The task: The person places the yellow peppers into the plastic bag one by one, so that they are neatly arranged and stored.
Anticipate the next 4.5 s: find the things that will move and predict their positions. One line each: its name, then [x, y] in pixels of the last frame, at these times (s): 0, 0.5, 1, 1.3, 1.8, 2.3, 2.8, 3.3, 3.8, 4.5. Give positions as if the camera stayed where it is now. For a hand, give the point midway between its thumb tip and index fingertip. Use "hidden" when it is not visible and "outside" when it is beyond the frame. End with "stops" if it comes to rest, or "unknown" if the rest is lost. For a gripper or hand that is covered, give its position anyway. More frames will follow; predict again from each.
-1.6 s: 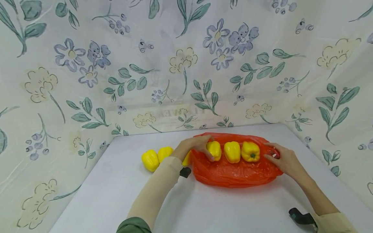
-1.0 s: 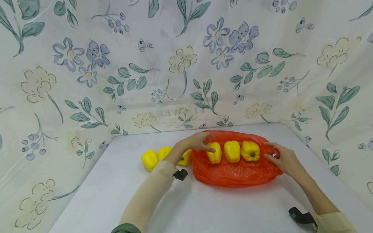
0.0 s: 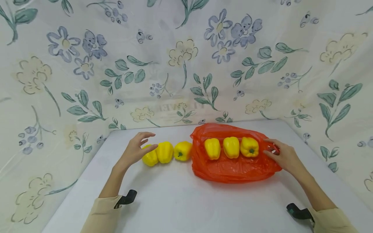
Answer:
yellow bell pepper: [150, 156] [150, 156] [150, 156] [147, 155] [148, 155] [148, 155] [147, 152] [147, 144] [163, 141] [202, 134]
left hand: [153, 141] [146, 147] [146, 152] [146, 153] [146, 154] [147, 154] [145, 152] [145, 144] [161, 141] [199, 134]

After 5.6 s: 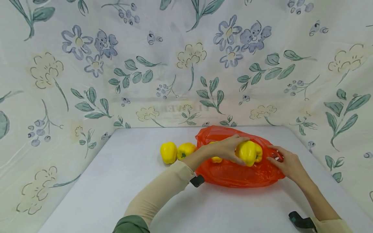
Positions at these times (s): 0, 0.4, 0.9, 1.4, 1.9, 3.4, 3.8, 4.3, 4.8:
yellow bell pepper: [247, 153] [251, 162] [256, 167] [258, 170] stops
left hand: [244, 153] [249, 161] [255, 165] [257, 169] [258, 168] [237, 158] [204, 149] [174, 148] [162, 148]

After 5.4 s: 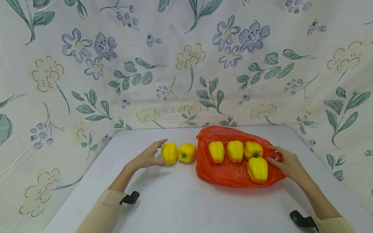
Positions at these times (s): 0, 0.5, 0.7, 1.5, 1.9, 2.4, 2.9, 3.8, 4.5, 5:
yellow bell pepper: [170, 153] [170, 154] [169, 153] [170, 153] [170, 152] [170, 152] [167, 143] [194, 127] [227, 143] [239, 160]
left hand: [164, 152] [167, 152] [167, 152] [167, 152] [167, 152] [167, 152] [165, 143] [191, 127] [225, 143] [237, 160]

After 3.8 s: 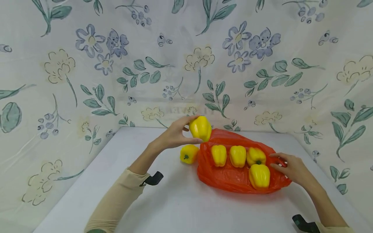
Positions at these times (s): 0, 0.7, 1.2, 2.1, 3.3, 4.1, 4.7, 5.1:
yellow bell pepper: [200, 129] [232, 147] [242, 164] [243, 176] stops
left hand: [197, 129] [230, 146] [241, 164] [241, 176] [241, 175] [233, 163] [209, 136] [195, 134]

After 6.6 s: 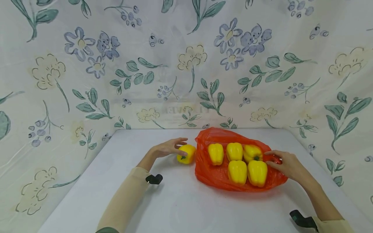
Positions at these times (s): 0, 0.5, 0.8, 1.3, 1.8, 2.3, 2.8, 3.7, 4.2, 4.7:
yellow bell pepper: [186, 154] [186, 154] [186, 154] [186, 155] [185, 153] [181, 148] [184, 143] [196, 138] [208, 147] [214, 159]
left hand: [184, 147] [184, 149] [185, 150] [186, 150] [184, 148] [181, 143] [184, 138] [196, 133] [209, 143] [216, 155]

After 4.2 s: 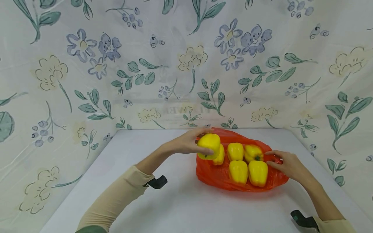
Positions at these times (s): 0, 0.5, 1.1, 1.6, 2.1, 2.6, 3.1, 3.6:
yellow bell pepper: [209, 146] [215, 159] [217, 167] [217, 168] stops
left hand: [209, 143] [216, 155] [218, 164] [218, 165] [218, 169] [218, 169] [217, 167] [206, 160]

